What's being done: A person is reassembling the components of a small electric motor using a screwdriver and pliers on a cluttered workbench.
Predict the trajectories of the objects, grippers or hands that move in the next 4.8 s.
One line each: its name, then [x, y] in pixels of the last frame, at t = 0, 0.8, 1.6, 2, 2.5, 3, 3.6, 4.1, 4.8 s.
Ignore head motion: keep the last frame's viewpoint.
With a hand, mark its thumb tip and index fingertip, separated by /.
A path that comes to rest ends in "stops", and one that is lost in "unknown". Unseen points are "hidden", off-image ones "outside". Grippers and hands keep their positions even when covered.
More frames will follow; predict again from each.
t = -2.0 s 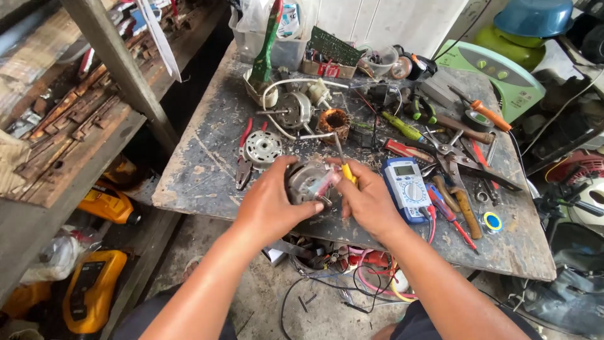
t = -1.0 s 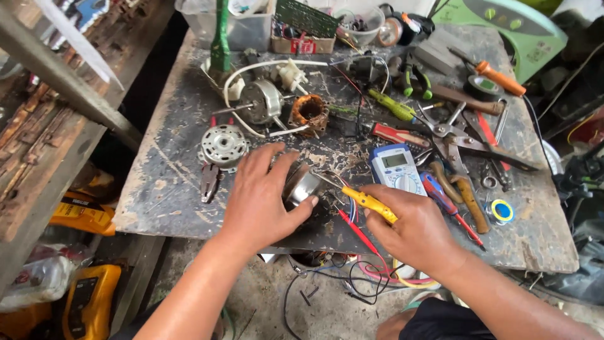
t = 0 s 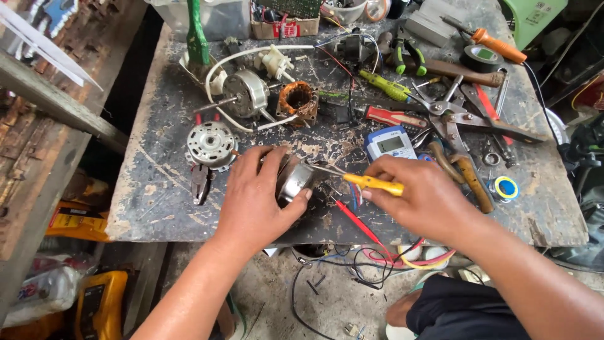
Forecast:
small silver electric motor with wires: [293, 179] [265, 166] [265, 201] [268, 199] [267, 196] [265, 195] [258, 197] stops
yellow-handled screwdriver: [361, 180] [370, 189] [341, 212] [324, 233] [317, 227] [318, 212] [304, 212] [339, 188] [350, 180]
left hand: [304, 197]/[284, 152] [280, 188]/[239, 144] [250, 245]/[248, 174] [269, 227]/[254, 193] [274, 223]/[249, 201] [243, 211]/[251, 196] [232, 208]/[240, 201] [234, 211]/[237, 183] [274, 216]/[246, 176]
right hand: [371, 197]/[368, 181] [369, 206]/[369, 194] [349, 229]/[342, 204] [336, 248]/[325, 225] [329, 243]/[319, 217] [339, 224]/[336, 207] [316, 222]/[316, 206] [351, 204]/[349, 192] [298, 206]/[291, 200]

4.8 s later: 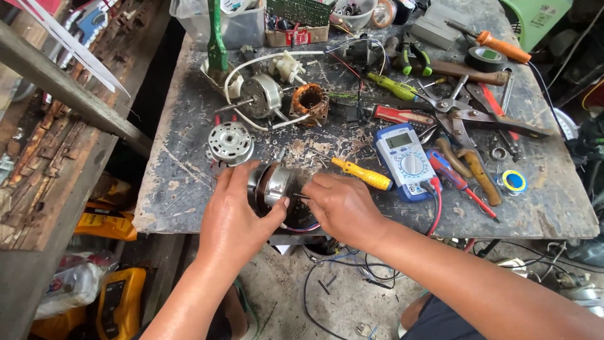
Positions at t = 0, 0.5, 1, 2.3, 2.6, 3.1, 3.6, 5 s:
small silver electric motor with wires: [272, 187] [272, 197] [276, 181] [267, 199] [265, 195] [247, 172] [254, 186] [278, 206]
yellow-handled screwdriver: [355, 170] [355, 170] [337, 163] [326, 192] [337, 182] [348, 177] [353, 177] [338, 197]
left hand: [283, 203]/[257, 167] [286, 212]/[254, 166] [287, 198]/[255, 151] [247, 184]/[255, 178] [242, 167]/[250, 169] [206, 146]/[223, 146] [219, 149]/[236, 158] [286, 235]/[281, 178]
right hand: [306, 195]/[300, 189] [298, 206]/[304, 208] [332, 180]/[341, 160] [340, 201]/[336, 193] [351, 193]/[347, 183] [360, 189]/[356, 178] [364, 188]/[361, 178] [353, 211]/[347, 200]

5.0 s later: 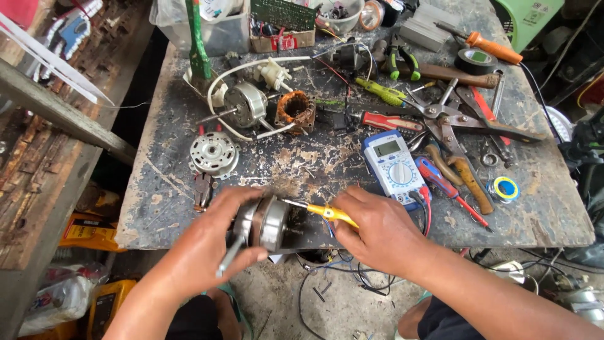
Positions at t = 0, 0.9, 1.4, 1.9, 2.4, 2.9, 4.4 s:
small silver electric motor with wires: [262, 223] [256, 234] [256, 234] [256, 233] [259, 234] [259, 233] [256, 201]
yellow-handled screwdriver: [325, 212] [323, 221] [325, 221] [325, 220] [321, 219] [323, 220] [339, 136]
left hand: [270, 253]/[265, 193] [260, 268]/[257, 210] [260, 268]/[256, 210] [260, 269]/[256, 208] [259, 270]/[259, 213] [256, 269]/[258, 208] [261, 210]/[251, 180]
right hand: [341, 225]/[335, 214] [338, 235]/[329, 216] [340, 235]/[329, 215] [339, 233]/[330, 216] [335, 229]/[329, 212] [327, 230]/[324, 219] [354, 144]/[347, 132]

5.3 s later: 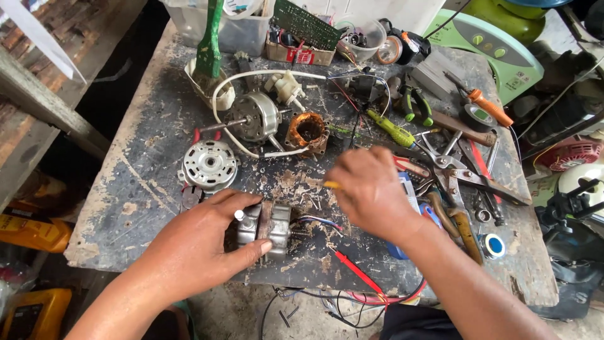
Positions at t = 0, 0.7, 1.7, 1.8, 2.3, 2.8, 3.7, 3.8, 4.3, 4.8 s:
small silver electric motor with wires: [264, 228] [265, 227] [268, 248] [265, 248] [260, 236] [260, 236] [260, 236] [260, 236] [262, 227] [262, 227]
yellow-handled screwdriver: [332, 185] [322, 187] [348, 234] stops
small metal screw: hidden hidden hidden hidden hidden hidden [371, 121] [357, 147] [275, 264] [272, 266]
left hand: [262, 248]/[254, 206] [262, 248]/[255, 206] [238, 245]/[258, 227] [234, 248]/[256, 223] [237, 205]/[252, 197] [308, 185]/[300, 182] [186, 225]/[187, 214] [191, 242]/[197, 227] [230, 255]/[233, 251] [241, 252]/[240, 255]
right hand: [342, 183]/[332, 184] [328, 201]/[325, 200] [365, 53]/[367, 53] [363, 53]/[368, 52] [366, 55]/[359, 51] [366, 47]/[366, 47] [377, 120]/[374, 113] [367, 150]/[364, 141] [289, 269]/[283, 266] [281, 265]/[276, 265]

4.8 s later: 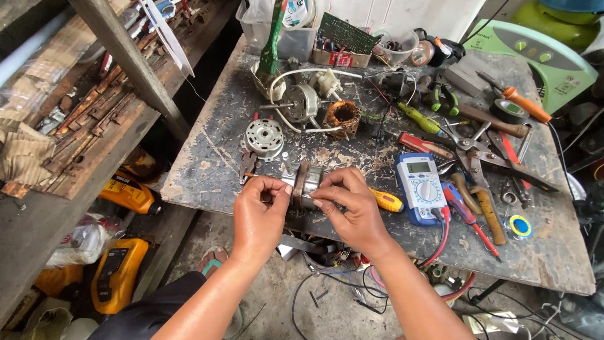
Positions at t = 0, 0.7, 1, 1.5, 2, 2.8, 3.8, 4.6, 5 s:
left hand: [286, 192]/[285, 194] [288, 192]/[285, 195] [285, 192]/[283, 195] [285, 196]/[284, 195] [275, 197]/[278, 193] [271, 203]/[275, 194] [276, 192]/[277, 199] stops
right hand: [315, 197]/[311, 195] [309, 194]/[307, 195] [302, 192]/[301, 193] [302, 207]/[293, 199] [307, 216]/[296, 199] [310, 217]/[301, 199] [307, 214]/[294, 197] stops

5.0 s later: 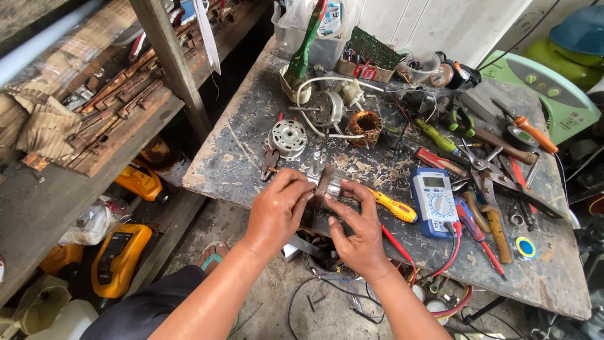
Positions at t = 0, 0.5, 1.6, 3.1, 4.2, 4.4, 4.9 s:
yellow-handled screwdriver: [391, 205] [391, 205] [391, 205] [378, 214] [376, 221] stops
left hand: [308, 193]/[312, 192] [304, 205]/[312, 199] [305, 200]/[311, 195] [312, 196]/[317, 193] stops
right hand: [331, 215]/[323, 195] [331, 216]/[323, 195] [351, 209]/[340, 187] [387, 223]/[381, 210] [376, 239]/[385, 218] [385, 220]/[383, 238] [383, 223]/[385, 225]

